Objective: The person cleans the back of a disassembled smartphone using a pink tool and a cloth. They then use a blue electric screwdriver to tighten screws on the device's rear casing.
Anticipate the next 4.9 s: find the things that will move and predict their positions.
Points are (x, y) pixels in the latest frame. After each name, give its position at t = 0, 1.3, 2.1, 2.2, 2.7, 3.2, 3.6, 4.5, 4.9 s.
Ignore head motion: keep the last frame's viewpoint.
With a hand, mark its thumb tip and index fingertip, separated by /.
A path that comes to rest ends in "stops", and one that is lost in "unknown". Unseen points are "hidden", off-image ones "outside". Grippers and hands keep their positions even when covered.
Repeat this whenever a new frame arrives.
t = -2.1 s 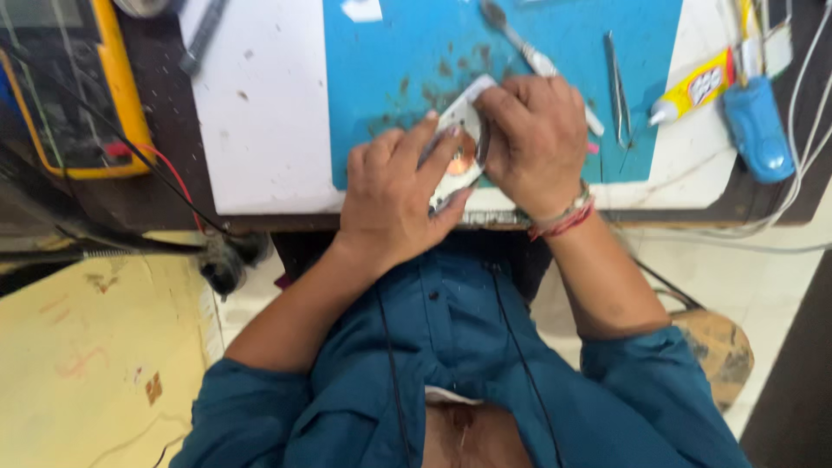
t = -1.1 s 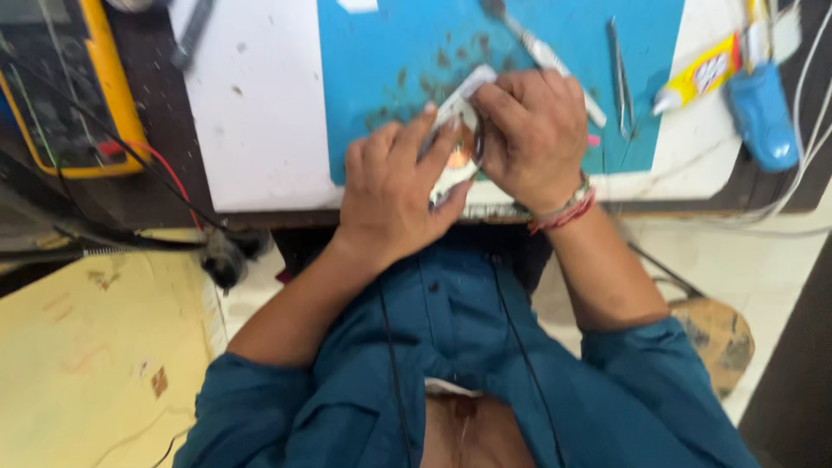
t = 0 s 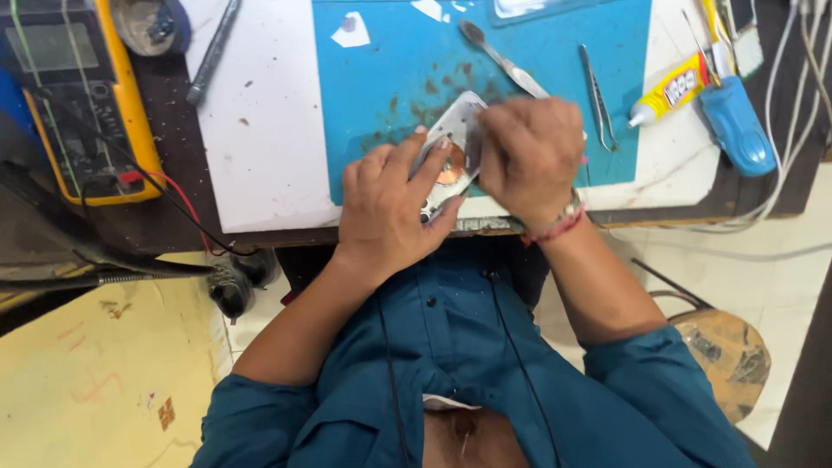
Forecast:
silver smartphone with exposed copper coil: (447, 157) (436, 157) (432, 145) stops
blue electric screwdriver: (734, 120) (540, 242) (528, 217) stops
left hand: (453, 197)/(444, 142) (439, 198)/(406, 133) (447, 182)/(462, 141) (442, 182)/(462, 142) (442, 182)/(463, 143) (444, 179)/(463, 142) (445, 181)/(462, 144) stops
right hand: (494, 121)/(482, 103) (527, 239)/(515, 197) (507, 222)/(538, 194) (508, 223)/(538, 195) (505, 227)/(533, 195) (505, 224)/(532, 193) (505, 228)/(533, 197) stops

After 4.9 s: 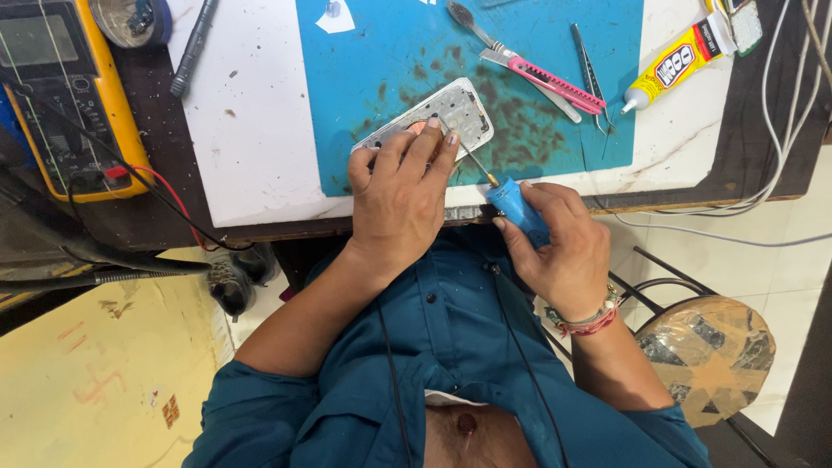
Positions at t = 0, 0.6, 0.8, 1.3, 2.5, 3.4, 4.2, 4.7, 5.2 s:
blue electric screwdriver: (516, 211) (517, 210) (516, 206) (514, 205) (517, 206) (509, 204) (508, 293) (559, 273) (525, 283)
left hand: (438, 170)/(451, 138) (439, 170)/(450, 138) (439, 170)/(452, 138) (440, 171)/(451, 139) (439, 175)/(452, 140) (441, 177)/(453, 142) (387, 281)/(392, 274) (258, 208)/(264, 218) (418, 302)/(412, 275)
right hand: (501, 221)/(525, 188) (501, 221)/(524, 187) (500, 217)/(523, 183) (499, 219)/(521, 183) (501, 216)/(525, 182) (495, 216)/(518, 180) (510, 324)/(491, 278) (555, 304)/(541, 254) (527, 314)/(516, 267)

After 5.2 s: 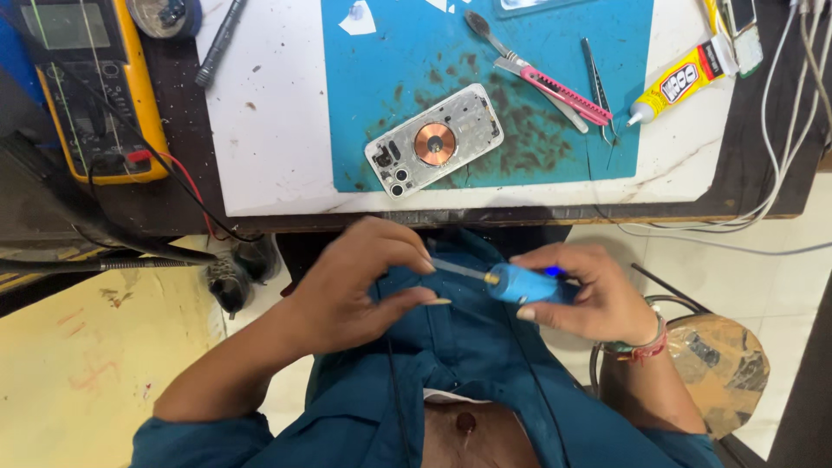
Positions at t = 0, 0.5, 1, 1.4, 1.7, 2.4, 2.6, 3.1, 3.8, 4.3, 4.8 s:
blue electric screwdriver: (526, 285) (518, 298) (515, 295) (516, 296) (517, 298) (500, 249) (497, 246) (494, 246) (493, 246) (491, 244) (486, 242)
left hand: (424, 296)/(420, 269) (404, 285)/(386, 285) (390, 295)/(350, 292) (386, 300)/(346, 297) (380, 305)/(340, 299) (355, 222)/(352, 203) (393, 220)/(377, 208) (405, 201)/(426, 179) stops
right hand: (527, 315)/(518, 268) (522, 328)/(507, 280) (520, 323)/(507, 277) (520, 317)/(505, 275) (527, 317)/(516, 275) (487, 265)/(509, 228) (486, 262)/(507, 225) (484, 259)/(502, 226) (481, 258)/(501, 228) (478, 256)/(501, 227) (474, 254)/(496, 225)

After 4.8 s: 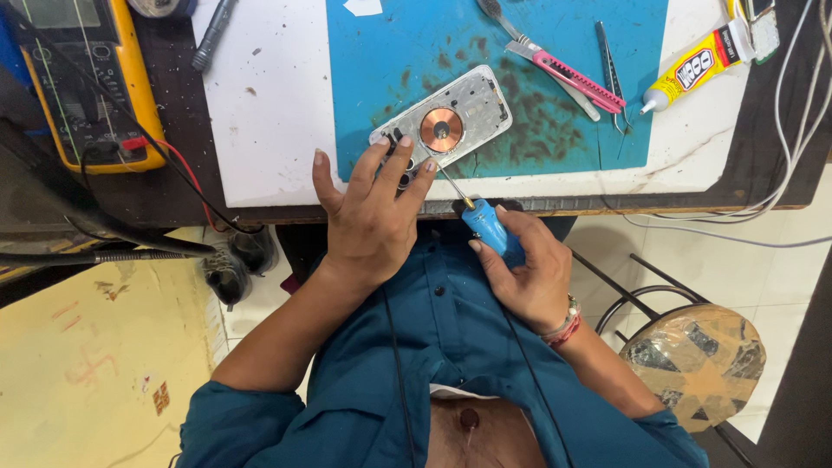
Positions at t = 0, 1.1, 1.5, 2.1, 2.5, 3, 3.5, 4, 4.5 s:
blue electric screwdriver: (490, 231) (521, 248) (494, 232) (496, 236) (504, 250) (502, 250) (495, 246) (490, 243) (496, 248)
left hand: (409, 190)/(426, 164) (410, 188)/(422, 165) (407, 186)/(423, 160) (408, 185)/(424, 164) (420, 184)/(403, 142) (408, 192)/(376, 116) stops
right hand: (477, 244)/(501, 215) (506, 258)/(535, 230) (482, 243)/(504, 212) (482, 246)/(505, 217) (492, 258)/(513, 228) (488, 261)/(510, 230) (483, 258)/(504, 227) (477, 256)/(499, 221) (485, 261)/(503, 227)

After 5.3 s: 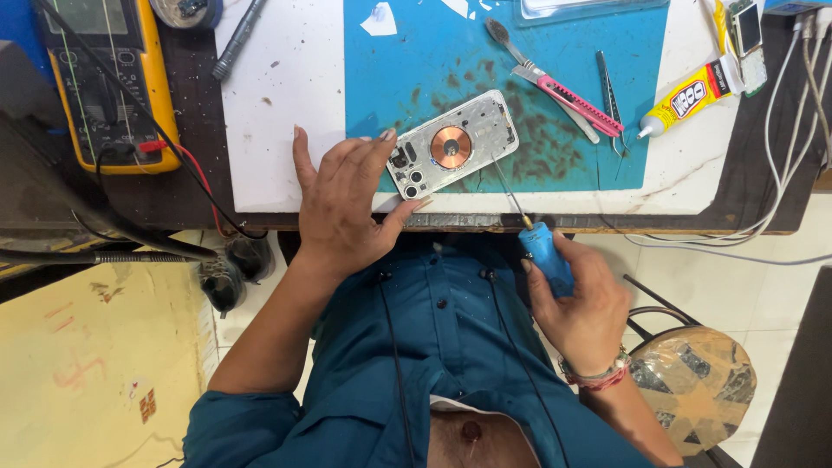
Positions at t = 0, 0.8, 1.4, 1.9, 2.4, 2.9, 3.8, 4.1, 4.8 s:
blue electric screwdriver: (546, 257) (499, 272) (500, 273) (497, 271) (497, 271) (494, 269) (507, 265) (514, 258) (512, 252)
left hand: (417, 206)/(390, 135) (422, 210)/(388, 135) (423, 210)/(389, 133) (409, 206)/(392, 132) (418, 206)/(390, 142) (423, 207)/(393, 148) (428, 215)/(388, 163) (434, 207)/(389, 147) (435, 210)/(389, 148)
right hand: (529, 264)/(555, 239) (491, 287)/(503, 254) (491, 287)/(504, 252) (489, 285)/(501, 251) (490, 285)/(502, 254) (485, 282)/(498, 249) (495, 277)/(516, 246) (508, 270)/(519, 239) (506, 263)/(516, 233)

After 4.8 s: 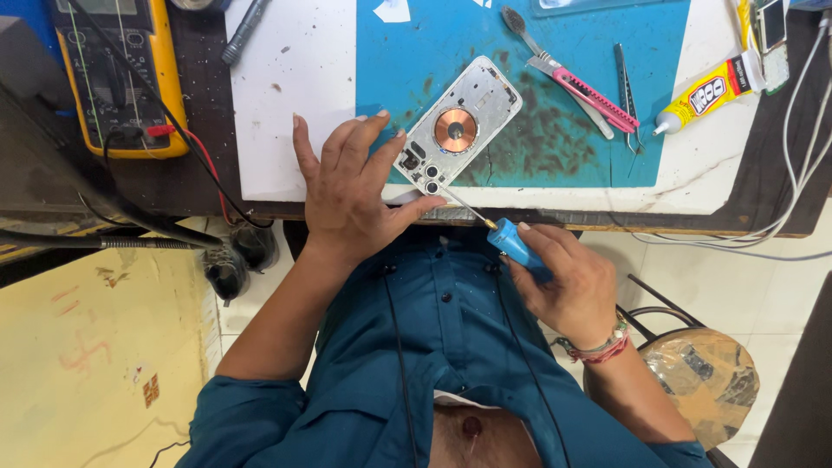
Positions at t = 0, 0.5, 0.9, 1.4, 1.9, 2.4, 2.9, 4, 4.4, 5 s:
silver smartphone with exposed copper coil: (456, 127) (457, 126) (456, 127) (456, 127) (456, 125) (456, 128) (456, 125) (429, 124) (426, 119) (420, 118)
blue electric screwdriver: (519, 248) (517, 251) (521, 247) (513, 243) (506, 242) (494, 252) (491, 254) (521, 179) (517, 250) (509, 252)
left hand: (441, 204)/(396, 140) (441, 202)/(396, 138) (440, 202)/(397, 138) (439, 202)/(396, 138) (440, 202)/(395, 138) (438, 208)/(399, 142) (433, 208)/(398, 146) (465, 238)/(443, 198) (438, 194)/(439, 179) (435, 189)/(436, 180)
right hand: (512, 259)/(523, 229) (510, 263)/(521, 233) (514, 260)/(524, 229) (504, 254)/(518, 223) (500, 254)/(512, 223) (488, 266)/(504, 233) (482, 266)/(493, 231) (518, 186)/(525, 151) (501, 260)/(526, 229) (495, 263)/(521, 234)

